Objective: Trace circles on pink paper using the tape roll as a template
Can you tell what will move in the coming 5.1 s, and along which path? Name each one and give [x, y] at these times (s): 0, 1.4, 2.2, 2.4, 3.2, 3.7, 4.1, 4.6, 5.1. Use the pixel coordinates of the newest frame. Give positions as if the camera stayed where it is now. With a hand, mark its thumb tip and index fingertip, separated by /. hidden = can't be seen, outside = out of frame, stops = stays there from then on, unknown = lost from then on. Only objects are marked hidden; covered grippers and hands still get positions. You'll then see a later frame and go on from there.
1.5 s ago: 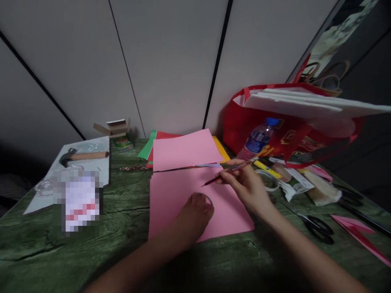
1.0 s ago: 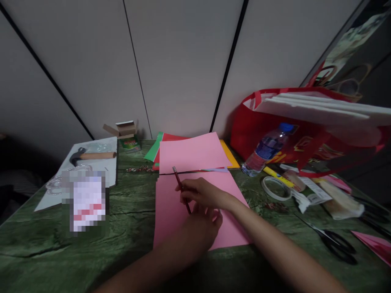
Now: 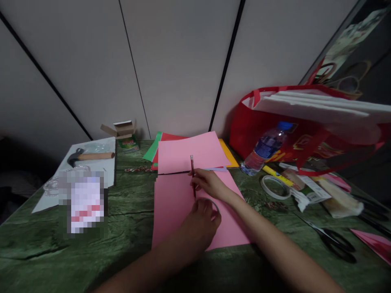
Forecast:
red pencil: [193, 177] [250, 194] [252, 197] [251, 196] [254, 193] [253, 192] [256, 195] [246, 179] [228, 175]
thin white tape roll: [206, 212] [227, 211] stops
left hand: [209, 224]/[215, 215] [224, 232]/[225, 229] [232, 247]/[228, 236] [229, 243]/[227, 233] [225, 236]/[228, 226] [229, 244]/[229, 231] [226, 240]/[227, 230] [233, 218]/[233, 205] [235, 222]/[234, 209]
right hand: [192, 179]/[189, 179] [249, 187]/[244, 188] [250, 189]/[244, 192] [250, 190]/[244, 191] [252, 185]/[247, 187] [253, 186]/[247, 188] [254, 187]/[250, 189] [247, 175]/[246, 177] [226, 174]/[222, 172]

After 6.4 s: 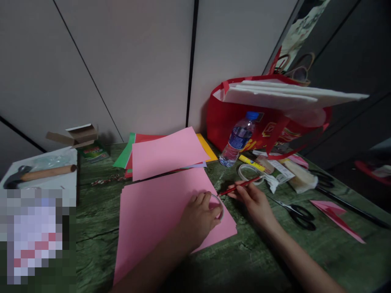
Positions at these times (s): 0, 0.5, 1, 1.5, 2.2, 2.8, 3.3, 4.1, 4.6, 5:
red pencil: [239, 186] [254, 202] [251, 223] [242, 252] [247, 266] [204, 174] [179, 200] [182, 186] [198, 172] [224, 175]
left hand: [221, 218]/[219, 210] [218, 217]/[221, 209] [217, 217]/[221, 211] [217, 219]/[219, 214] [219, 219]/[220, 211] [217, 224]/[219, 206] [214, 229]/[217, 211] [219, 227]/[221, 207] [218, 222]/[219, 206] [218, 217]/[216, 211]
right hand: [238, 186]/[236, 184] [246, 203]/[242, 201] [241, 227]/[236, 223] [232, 248]/[223, 241] [237, 251]/[226, 251] [202, 178]/[200, 174] [180, 202]/[174, 206] [181, 187]/[178, 192] [198, 173]/[195, 171] [235, 176]/[231, 173]

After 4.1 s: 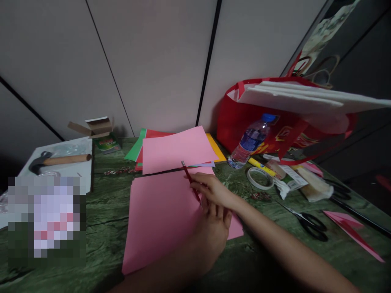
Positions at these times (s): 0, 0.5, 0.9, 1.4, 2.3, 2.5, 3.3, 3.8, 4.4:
red pencil: [191, 181] [207, 170] [233, 174] [225, 200] [219, 149] [213, 137] [189, 174] [195, 178] [170, 183]
thin white tape roll: [216, 209] [215, 206] [217, 203] [142, 190] [123, 187] [125, 188] [133, 189] [151, 197] [154, 201]
pink paper sheet: [180, 212] [180, 212] [180, 212] [180, 214] [179, 155] [177, 151] stops
left hand: [224, 225]/[227, 207] [224, 220]/[225, 205] [225, 216]/[222, 209] [150, 199]/[152, 199] [128, 200]/[130, 198] [131, 198]/[133, 198] [136, 200]/[137, 198] [142, 218]/[157, 211] [152, 211]/[130, 192]
right hand: [191, 183]/[186, 187] [207, 171]/[205, 169] [245, 176]/[241, 173] [221, 206]/[215, 199] [219, 146]/[218, 140] [212, 142]/[208, 133] [183, 183]/[183, 181] [188, 188]/[188, 185] [163, 188]/[160, 188]

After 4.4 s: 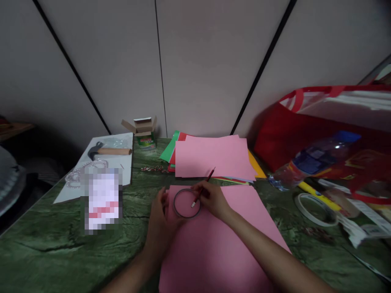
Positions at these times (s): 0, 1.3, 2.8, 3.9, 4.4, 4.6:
red pencil: [203, 188] [214, 177] [207, 177] [186, 171] [201, 171] [207, 175]
left hand: [185, 214]/[165, 189] [180, 219]/[188, 218] [184, 222]/[197, 211] [194, 227]/[196, 216] [195, 229]/[197, 212] [194, 228]/[197, 212]
right hand: [195, 192]/[193, 191] [209, 177]/[205, 176] [196, 178]/[195, 181] [183, 177]/[182, 171] [195, 176]/[197, 173] [200, 179]/[203, 176]

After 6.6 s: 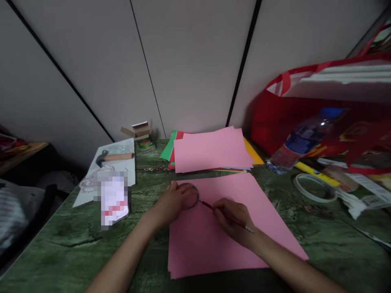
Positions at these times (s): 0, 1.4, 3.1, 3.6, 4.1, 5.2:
red pencil: [226, 216] [209, 243] [157, 188] [159, 184] [171, 169] [271, 201]
left hand: [179, 201]/[199, 195] [179, 203]/[199, 191] [194, 208]/[200, 198] [186, 207]/[198, 195] unknown
right hand: [217, 209]/[213, 211] [207, 233]/[199, 234] [159, 193]/[158, 197] [159, 185]/[156, 187] [170, 168]/[168, 170] [269, 193]/[265, 198]

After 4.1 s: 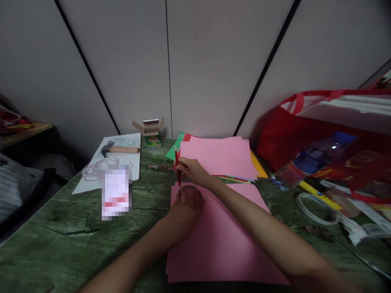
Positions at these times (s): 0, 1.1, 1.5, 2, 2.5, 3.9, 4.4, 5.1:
red pencil: [178, 168] [275, 214] [283, 216] [283, 214] [252, 183] [239, 185] [243, 181] [231, 158]
thin white tape roll: hidden [191, 194] [185, 164] [220, 201] [220, 198] stops
right hand: [177, 167]/[175, 169] [274, 206]/[269, 211] [282, 206]/[277, 214] [282, 204]/[277, 211] [254, 175]/[248, 182] [240, 174]/[236, 182] [244, 172]/[239, 178] [228, 159]/[228, 159]

